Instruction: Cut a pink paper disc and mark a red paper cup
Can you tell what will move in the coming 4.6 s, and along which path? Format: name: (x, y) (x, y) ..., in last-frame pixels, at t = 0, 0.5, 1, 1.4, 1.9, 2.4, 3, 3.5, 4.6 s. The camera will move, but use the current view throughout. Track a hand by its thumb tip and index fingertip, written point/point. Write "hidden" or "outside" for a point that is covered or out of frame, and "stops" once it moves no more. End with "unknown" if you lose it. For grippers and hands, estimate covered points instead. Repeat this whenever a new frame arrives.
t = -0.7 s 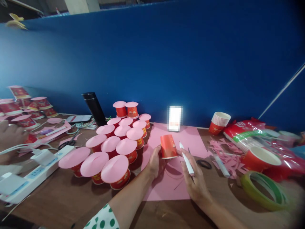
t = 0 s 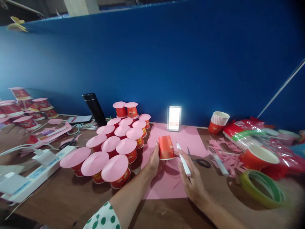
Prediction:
white marker pen: (183, 160) (184, 161) (189, 168) (191, 163) (191, 162) (187, 167) (185, 168) (184, 168) (191, 159)
right hand: (180, 164)/(178, 150) (180, 164)/(178, 151) (186, 168)/(180, 160) (189, 163)/(183, 161) (192, 159)/(185, 167) (184, 161)/(183, 165) (184, 160)/(184, 170) (183, 160)/(185, 171) (191, 156)/(187, 158)

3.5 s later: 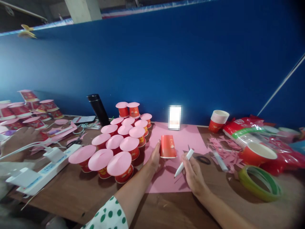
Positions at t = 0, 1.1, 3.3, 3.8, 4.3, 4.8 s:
white marker pen: (184, 163) (190, 155) hidden hidden (188, 157) (188, 157)
right hand: (183, 155)/(185, 166) (191, 151)/(187, 154) unknown

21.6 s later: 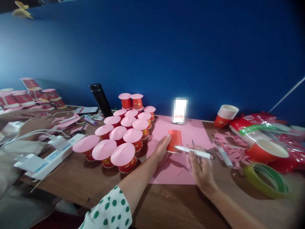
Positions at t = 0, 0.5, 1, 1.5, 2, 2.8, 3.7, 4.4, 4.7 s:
right hand: (191, 152)/(186, 149) (191, 152)/(187, 150) (193, 151)/(188, 152) (193, 151)/(188, 153) (193, 151)/(189, 153) (193, 151)/(191, 142) (184, 153)/(182, 142) stops

